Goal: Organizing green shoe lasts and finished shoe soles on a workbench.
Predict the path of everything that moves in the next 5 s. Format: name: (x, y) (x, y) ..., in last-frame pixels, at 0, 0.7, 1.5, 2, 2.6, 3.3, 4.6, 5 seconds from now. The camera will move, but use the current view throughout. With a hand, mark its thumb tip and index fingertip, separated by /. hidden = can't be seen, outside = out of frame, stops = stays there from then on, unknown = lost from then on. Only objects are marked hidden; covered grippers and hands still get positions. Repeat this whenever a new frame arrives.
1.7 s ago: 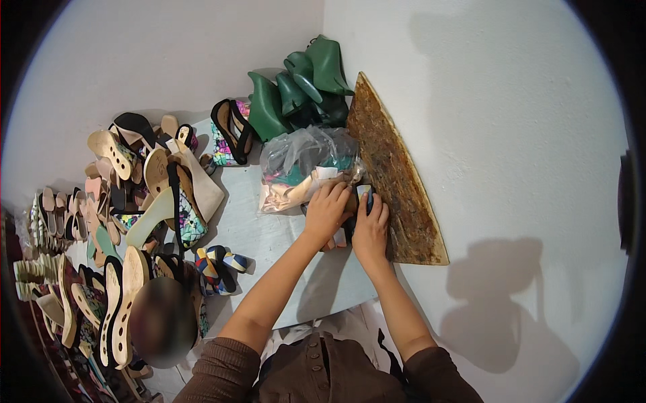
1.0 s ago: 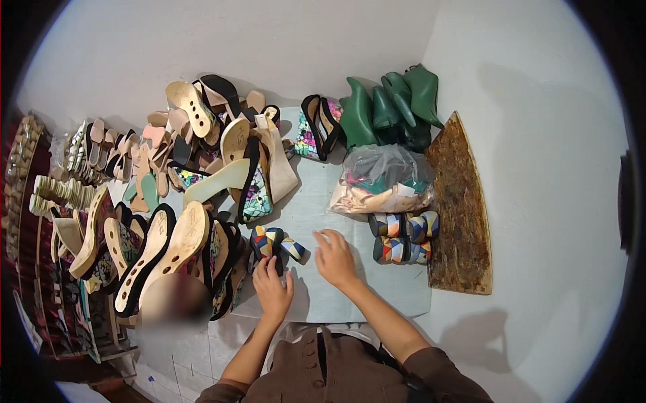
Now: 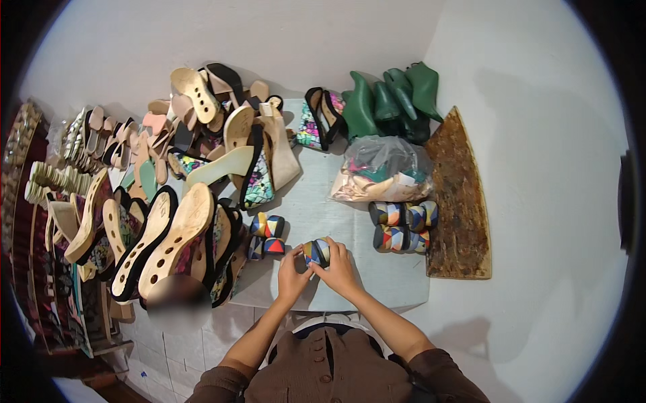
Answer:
geometric patterned heel block: (316, 253) (391, 210) (389, 216) stops
red and blue patterned heel block: (274, 246) (274, 246) (288, 244) (309, 252) (329, 252) (395, 253) (416, 243) (425, 238)
left hand: (312, 265)/(299, 247) (380, 225)/(379, 202) (286, 257)/(284, 236) (308, 263)/(302, 245) (326, 265)/(323, 244) (385, 266)/(390, 246) (399, 252)/(409, 235) (392, 258)/(401, 244)
right hand: (311, 266)/(329, 238) (388, 227)/(406, 206) (337, 242)/(335, 225) (366, 235)/(367, 216) (334, 258)/(337, 243) (391, 259)/(411, 242) (410, 251)/(433, 234) (417, 249)/(432, 230)

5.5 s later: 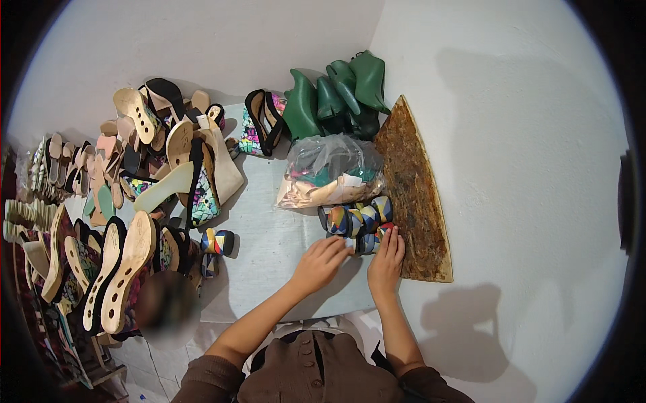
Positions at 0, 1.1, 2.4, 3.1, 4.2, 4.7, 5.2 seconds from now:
multicolored patterned heel block pair: (217, 242) (217, 242) (217, 242) (217, 242) (220, 242) (304, 245) (308, 255)
left hand: (338, 262)/(348, 247) (354, 227)/(370, 210) (339, 230)/(336, 200) (339, 227)/(336, 200) (235, 249)/(206, 228) (318, 261)/(285, 229) (321, 266)/(290, 242)
right hand: (383, 252)/(390, 230) (361, 243)/(374, 221) (357, 224)/(357, 205) (356, 229)/(356, 208) (255, 259)/(245, 242) (323, 263)/(326, 244) (331, 267)/(328, 252)

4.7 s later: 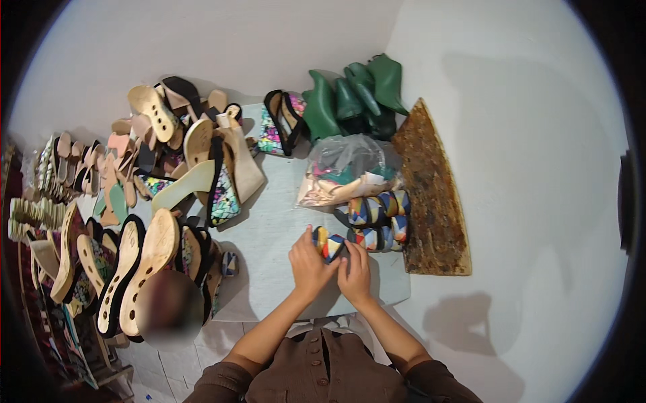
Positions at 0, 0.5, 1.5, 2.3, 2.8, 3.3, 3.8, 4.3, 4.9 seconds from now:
multicolored patterned heel block pair: (327, 243) (331, 252) (281, 272) (311, 245) stops
blue patterned heel block: (229, 264) (229, 264) (258, 240) (385, 240) (395, 228) stops
left hand: (339, 259)/(307, 227) (342, 263)/(312, 239) (295, 275)/(256, 256) (372, 255)/(377, 231) (383, 248)/(386, 226) (383, 247)/(390, 225) (340, 242)/(339, 230) (355, 250)/(357, 232) (349, 258)/(352, 233)
right hand: (344, 260)/(347, 242) (352, 264)/(350, 249) (261, 255)/(257, 229) (377, 257)/(387, 230) (398, 246)/(398, 228) (396, 249)/(396, 231) (383, 256)/(380, 240) (371, 271)/(367, 259) (369, 273)/(365, 262)

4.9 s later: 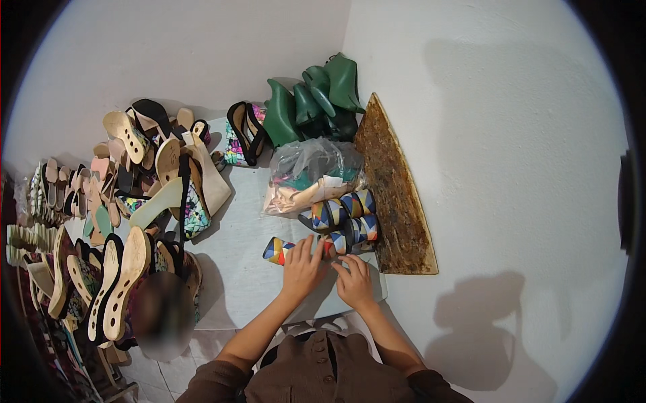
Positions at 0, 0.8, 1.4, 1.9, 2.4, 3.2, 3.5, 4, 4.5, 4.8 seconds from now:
multicolored patterned heel block pair: (279, 252) (333, 243) stops
left hand: (320, 262)/(318, 237) (343, 258)/(319, 235) (351, 253)/(321, 233) (331, 257)/(315, 235) (302, 268)/(289, 244) (318, 275)/(318, 247) (300, 270)/(300, 246) (251, 205)/(242, 187) (249, 166)/(245, 149) (249, 169)/(244, 146)
right hand: (341, 276)/(336, 265) (356, 273)/(352, 263) (356, 273)/(351, 264) (349, 272)/(346, 260) (330, 271)/(325, 263) (336, 267)/(332, 259) (318, 275)/(313, 269) (258, 170)/(260, 164) (251, 158)/(277, 139) (254, 161)/(277, 139)

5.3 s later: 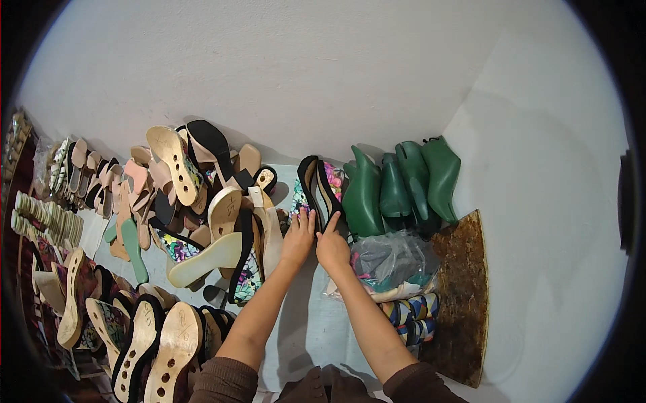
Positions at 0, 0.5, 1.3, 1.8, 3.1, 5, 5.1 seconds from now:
stack of wooden wedge soles: (177, 355) (177, 355) (177, 355) (177, 355) (198, 359) stops
left hand: (308, 231)/(312, 209) (313, 243)/(314, 220) (253, 381)/(251, 376) (211, 365)/(217, 352) (212, 359)/(220, 341) (209, 343)/(210, 324) (215, 342)/(216, 324)
right hand: (320, 234)/(344, 213) (323, 235)/(342, 215) (281, 336)/(277, 326) (252, 358)/(254, 339) (242, 340)/(234, 327) (232, 330)/(219, 319) (235, 333)/(218, 321)

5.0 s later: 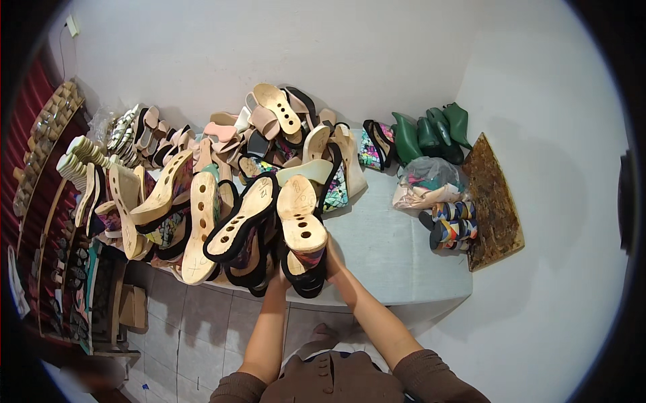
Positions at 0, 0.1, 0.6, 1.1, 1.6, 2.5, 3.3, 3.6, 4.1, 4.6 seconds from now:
stack of wooden wedge soles: (303, 227) (306, 227) (309, 228) (320, 230) (361, 226) (428, 188) (423, 178) (416, 162) (411, 176) (406, 174)
left hand: (295, 250)/(295, 237) (300, 250)/(300, 238) (299, 244)/(307, 240) (308, 246)/(317, 242) (339, 245)/(342, 239) (393, 218)/(393, 212) (390, 214)/(387, 207) (381, 201)/(381, 198) (380, 201)/(379, 203) (369, 182)/(368, 185)
right hand: (324, 227)/(305, 230) (328, 228)/(306, 229) (329, 230)/(307, 232) (340, 233)/(321, 233) (373, 268)/(352, 231) (415, 203)/(395, 203) (407, 197)/(391, 199) (415, 182)/(390, 184) (403, 198)/(383, 200) (410, 203)/(397, 199)

